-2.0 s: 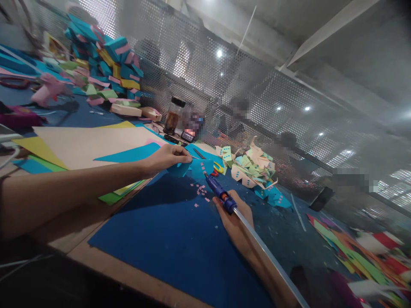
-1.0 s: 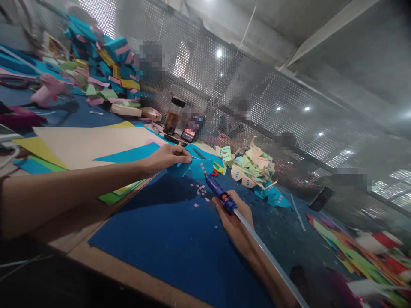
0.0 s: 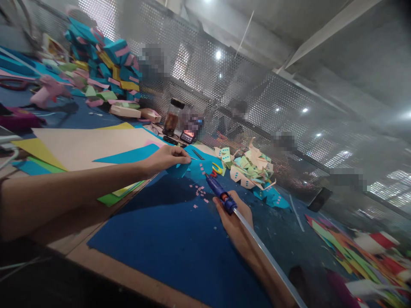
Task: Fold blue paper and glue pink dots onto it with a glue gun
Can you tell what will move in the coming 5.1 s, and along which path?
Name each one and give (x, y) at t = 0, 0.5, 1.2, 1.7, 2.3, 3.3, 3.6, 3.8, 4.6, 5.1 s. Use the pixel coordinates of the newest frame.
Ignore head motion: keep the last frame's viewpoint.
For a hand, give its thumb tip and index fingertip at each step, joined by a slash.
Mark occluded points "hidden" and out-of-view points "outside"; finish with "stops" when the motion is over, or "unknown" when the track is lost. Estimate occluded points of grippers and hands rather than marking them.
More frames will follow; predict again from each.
blue hot glue gun: (222, 194) (224, 194) (219, 198) (216, 199) stops
folded blue paper with pink dots: (195, 169) (195, 167) (197, 173) (196, 174) (200, 175) (196, 179) (195, 179) (195, 178) (198, 173) (206, 179)
left hand: (195, 161)/(190, 164) (189, 162)/(191, 162) (192, 166)/(188, 166) (191, 167)/(191, 166) (193, 172)/(193, 167) (190, 172)/(185, 172) (189, 169)/(185, 171) (188, 169)/(185, 171) (184, 171)/(181, 172) (191, 175)/(184, 179)
right hand: (216, 200)/(222, 206) (218, 199)/(223, 205) (216, 206)/(219, 209) (216, 211)/(216, 209) stops

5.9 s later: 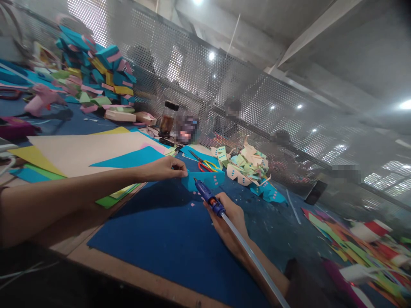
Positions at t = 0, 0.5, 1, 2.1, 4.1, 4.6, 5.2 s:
blue hot glue gun: (209, 198) (209, 197) (210, 198) (212, 197) hidden (212, 197) (219, 193)
folded blue paper with pink dots: (204, 181) (205, 182) (205, 183) (205, 181) (205, 182) (205, 181) (201, 172)

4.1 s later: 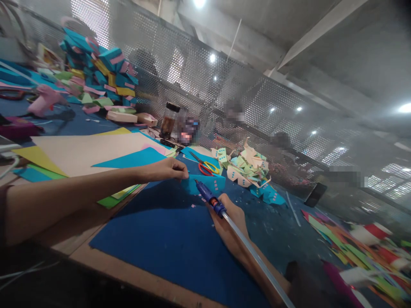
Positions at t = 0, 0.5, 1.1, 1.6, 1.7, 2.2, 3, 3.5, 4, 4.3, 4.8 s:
blue hot glue gun: hidden (213, 199) (220, 194) (216, 191) (213, 191) (208, 192) (210, 192) (207, 191) (208, 190) (211, 191) (211, 192)
folded blue paper with pink dots: (205, 183) (206, 182) (202, 173) (191, 158) (191, 159) stops
left hand: (189, 179)/(184, 182) (189, 178)/(183, 181) (189, 171)/(183, 174) (181, 157)/(177, 161) (182, 157)/(177, 162) (183, 158)/(178, 163) stops

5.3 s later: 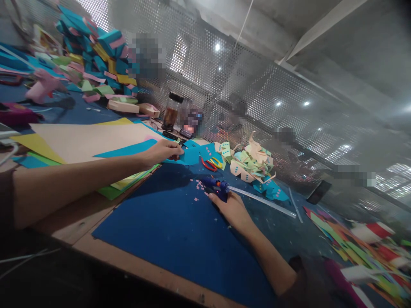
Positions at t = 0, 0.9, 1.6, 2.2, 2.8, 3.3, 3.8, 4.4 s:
blue hot glue gun: (216, 186) (224, 187) (228, 193) (230, 193) (227, 192) (227, 191) (233, 190) (230, 197)
folded blue paper with pink dots: (196, 154) (198, 154) (198, 155) (199, 155) (200, 156) (200, 156) (201, 157) (208, 171)
right hand: (211, 192)/(213, 190) (218, 194)/(219, 200) (222, 196)/(221, 207) (222, 198)/(223, 206) (222, 199)/(222, 205) (222, 198)/(222, 205) (224, 197)/(228, 208) (222, 201)/(227, 208)

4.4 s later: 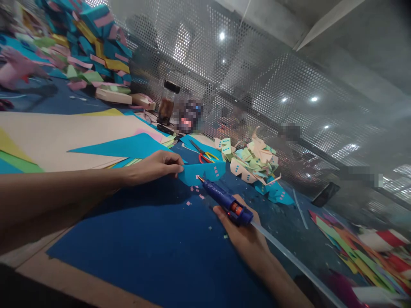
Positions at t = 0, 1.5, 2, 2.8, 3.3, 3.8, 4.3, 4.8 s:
blue hot glue gun: (227, 203) (220, 203) stops
folded blue paper with pink dots: (204, 172) (209, 181) (209, 180) (209, 178) stops
left hand: (185, 169)/(180, 175) (189, 177)/(182, 184) (190, 177)/(183, 183) (189, 176)/(183, 181) stops

